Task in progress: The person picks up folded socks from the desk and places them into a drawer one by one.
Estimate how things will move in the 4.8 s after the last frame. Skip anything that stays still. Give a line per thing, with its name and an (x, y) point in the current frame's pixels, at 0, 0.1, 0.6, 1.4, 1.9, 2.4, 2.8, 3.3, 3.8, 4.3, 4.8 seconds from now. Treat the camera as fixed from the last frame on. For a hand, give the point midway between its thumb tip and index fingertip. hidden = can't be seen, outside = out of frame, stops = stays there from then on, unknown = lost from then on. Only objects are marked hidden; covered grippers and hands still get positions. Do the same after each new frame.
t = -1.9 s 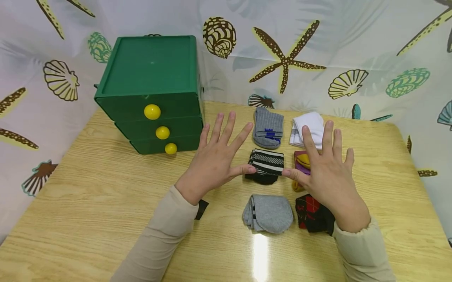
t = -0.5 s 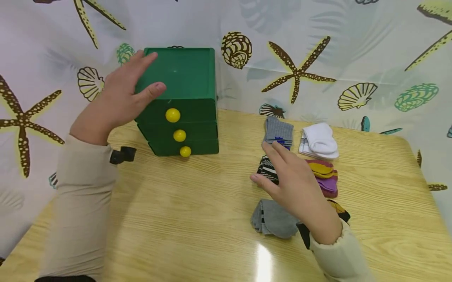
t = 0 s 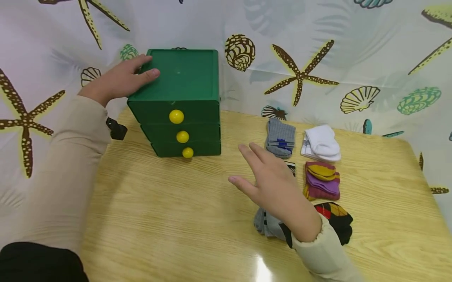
green plastic drawer with yellow knob: (176, 112) (176, 112) (176, 112) (176, 112) (177, 114) (176, 116) (176, 119) (175, 121) (175, 125) (174, 128) (174, 133)
right hand: (222, 160) (217, 159) (187, 145) (166, 122) (165, 117) (166, 121) (165, 126) (164, 131) (163, 138) (162, 145) (161, 153)

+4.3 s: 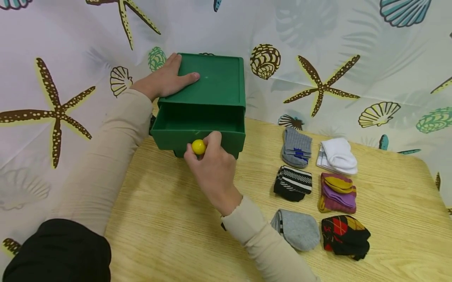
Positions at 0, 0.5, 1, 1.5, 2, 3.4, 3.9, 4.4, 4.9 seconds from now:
green plastic drawer with yellow knob: (199, 129) (199, 134) (199, 134) (198, 133) (198, 134) (197, 140) stops
right hand: (188, 145) (187, 153) (188, 153) (187, 152) (187, 155) (189, 170) (269, 161) (326, 145) (319, 157)

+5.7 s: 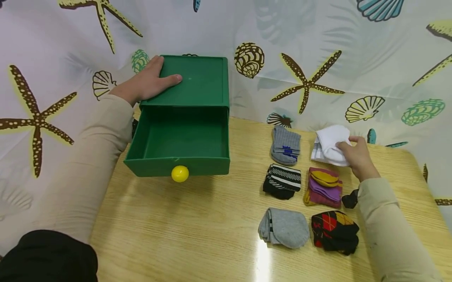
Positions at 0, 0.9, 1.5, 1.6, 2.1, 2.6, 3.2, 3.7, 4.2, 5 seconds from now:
folded white socks with black stripes: (331, 145) (324, 124) (273, 114) (262, 115) (209, 123) (179, 130) (180, 134) (171, 141) (166, 143) (157, 143)
right hand: (320, 139) (310, 118) (264, 110) (255, 110) (204, 117) (174, 128) (177, 136) (170, 139) (161, 139) (158, 139)

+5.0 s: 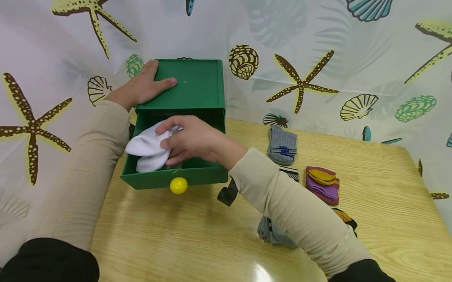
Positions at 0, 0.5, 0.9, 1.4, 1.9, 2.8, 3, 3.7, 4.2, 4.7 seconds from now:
folded gray socks with blue logo: (282, 146) (282, 146) (282, 146) (282, 146) (286, 142) (287, 140) (288, 132) (286, 119) (250, 134) (197, 140)
right hand: (153, 142) (158, 146) (214, 116) (272, 124) (272, 137) (269, 131) (271, 127) (268, 111) (236, 120) (195, 127)

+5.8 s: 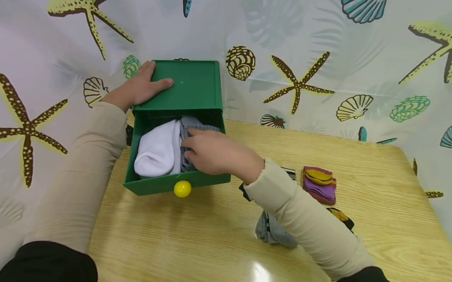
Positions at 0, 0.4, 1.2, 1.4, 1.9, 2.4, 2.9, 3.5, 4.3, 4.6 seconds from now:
green plastic drawer with yellow knob: (179, 155) (179, 155) (179, 155) (179, 155) (177, 155) (177, 154) (176, 151) (176, 141) (179, 127) (179, 126)
right hand: (177, 149) (172, 151) (182, 189) (175, 187) (171, 180) (172, 180) (170, 176) (169, 157) (169, 136) (169, 133)

